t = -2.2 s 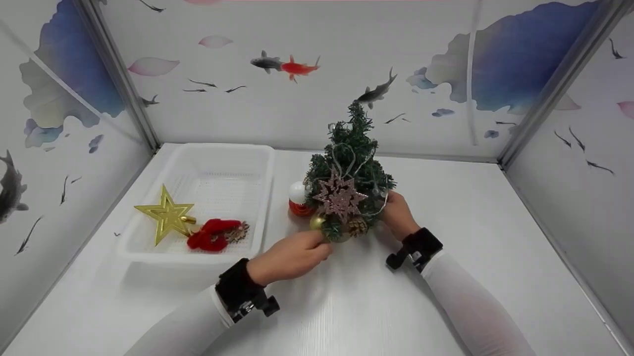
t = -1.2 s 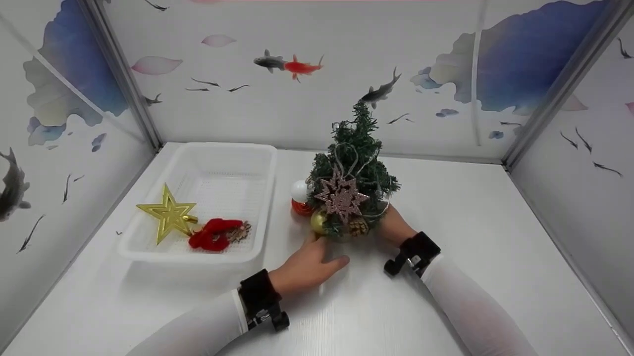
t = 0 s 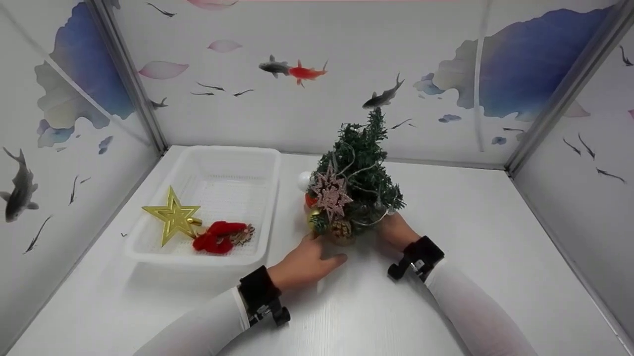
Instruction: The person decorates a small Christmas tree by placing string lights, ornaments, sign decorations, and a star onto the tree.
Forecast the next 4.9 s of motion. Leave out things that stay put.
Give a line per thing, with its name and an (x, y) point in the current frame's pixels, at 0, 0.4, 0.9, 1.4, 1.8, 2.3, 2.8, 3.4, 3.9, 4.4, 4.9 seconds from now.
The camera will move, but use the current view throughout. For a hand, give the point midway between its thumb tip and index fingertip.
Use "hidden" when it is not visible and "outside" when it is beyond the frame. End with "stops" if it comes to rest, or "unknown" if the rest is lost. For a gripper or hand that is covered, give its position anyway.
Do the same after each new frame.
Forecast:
small decorated Christmas tree: (356, 185) (354, 185) (350, 185) (350, 184) (347, 185) stops
left hand: (344, 238) (347, 243) (344, 240) (346, 242) (344, 240) (347, 247) (345, 247) (336, 235) (334, 245) (309, 231) (253, 205)
right hand: (374, 206) (367, 215) (366, 214) (362, 220) (362, 217) (367, 215) (363, 221) (359, 224) (357, 227) stops

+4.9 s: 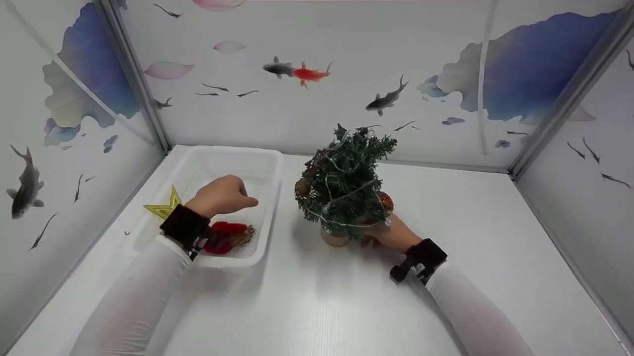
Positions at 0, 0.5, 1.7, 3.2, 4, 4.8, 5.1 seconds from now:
red ribbon bow: (221, 237) (220, 239) (267, 202) (338, 207) (345, 221) stops
left hand: (255, 205) (232, 233) (281, 192) (328, 196) (338, 215) stops
right hand: (358, 230) (359, 231) (360, 230) (389, 196) (367, 218) stops

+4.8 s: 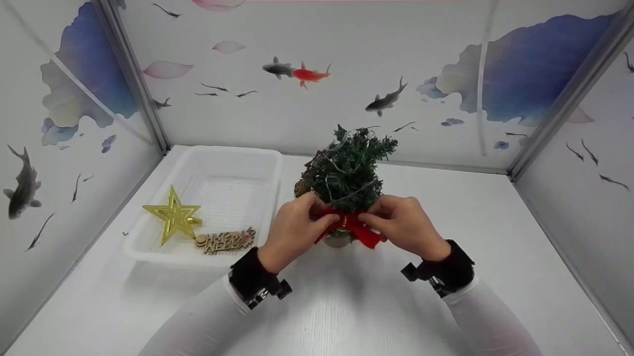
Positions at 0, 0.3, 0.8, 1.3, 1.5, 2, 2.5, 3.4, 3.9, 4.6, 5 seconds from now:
left hand: (336, 216) (334, 214) (336, 219) (337, 223) (337, 220) (324, 205) (304, 192) (245, 211) (236, 245) (232, 251) (224, 248)
right hand: (369, 222) (371, 222) (364, 227) (365, 229) (371, 224) (391, 197) (386, 203) stops

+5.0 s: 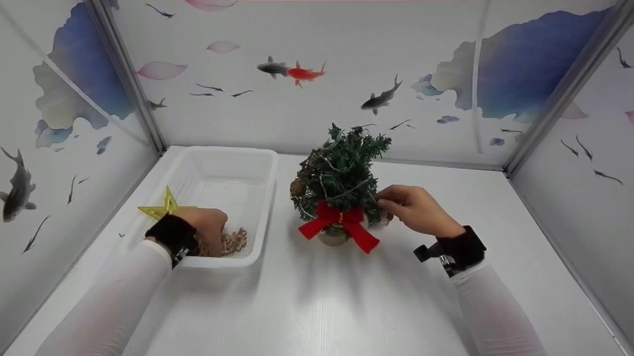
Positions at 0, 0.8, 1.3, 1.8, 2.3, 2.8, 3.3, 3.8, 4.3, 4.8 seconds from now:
wooden Merry Christmas sign: (224, 242) (228, 198) (251, 178) (295, 185) (322, 199) (331, 208) (331, 207) (327, 204) (332, 208) (342, 221)
left hand: (220, 248) (237, 202) (262, 178) (298, 180) (325, 198) (336, 208) (336, 209) (334, 209) (340, 208) (348, 213)
right hand: (380, 204) (380, 205) (380, 204) (384, 197) (378, 201) (355, 219) (362, 222) (376, 211) (369, 212) (379, 208)

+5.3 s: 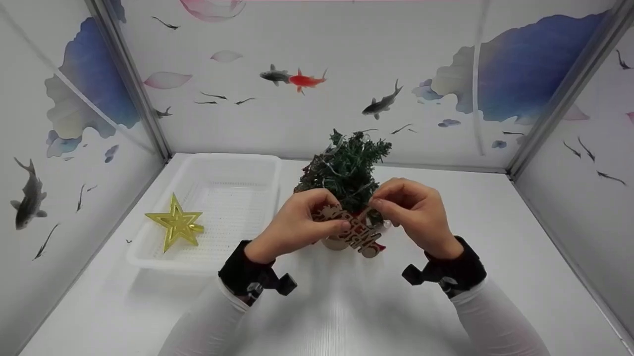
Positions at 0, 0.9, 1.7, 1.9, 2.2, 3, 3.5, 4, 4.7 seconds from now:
wooden Merry Christmas sign: (351, 229) (356, 223) (350, 226) (350, 220) (350, 227) (354, 220) (352, 194) (348, 187) (344, 195)
left hand: (348, 222) (335, 198) (361, 228) (348, 220) (341, 214) (353, 206) (350, 180) (345, 170) (345, 176)
right hand: (379, 204) (369, 193) (360, 192) (362, 192) (364, 194) (370, 194) (371, 177) (364, 172) (366, 177)

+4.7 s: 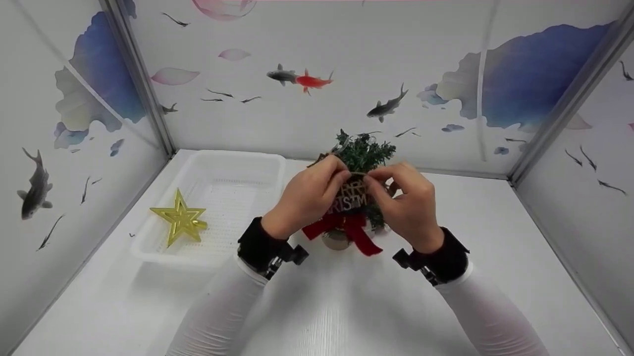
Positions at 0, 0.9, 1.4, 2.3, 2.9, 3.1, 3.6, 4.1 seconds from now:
left hand: (351, 176) (347, 170) (346, 170) (339, 186) (342, 187) (341, 188) (342, 189) (344, 193)
right hand: (372, 178) (365, 165) (361, 169) (372, 182) (364, 181) (367, 175) (364, 171) (361, 175)

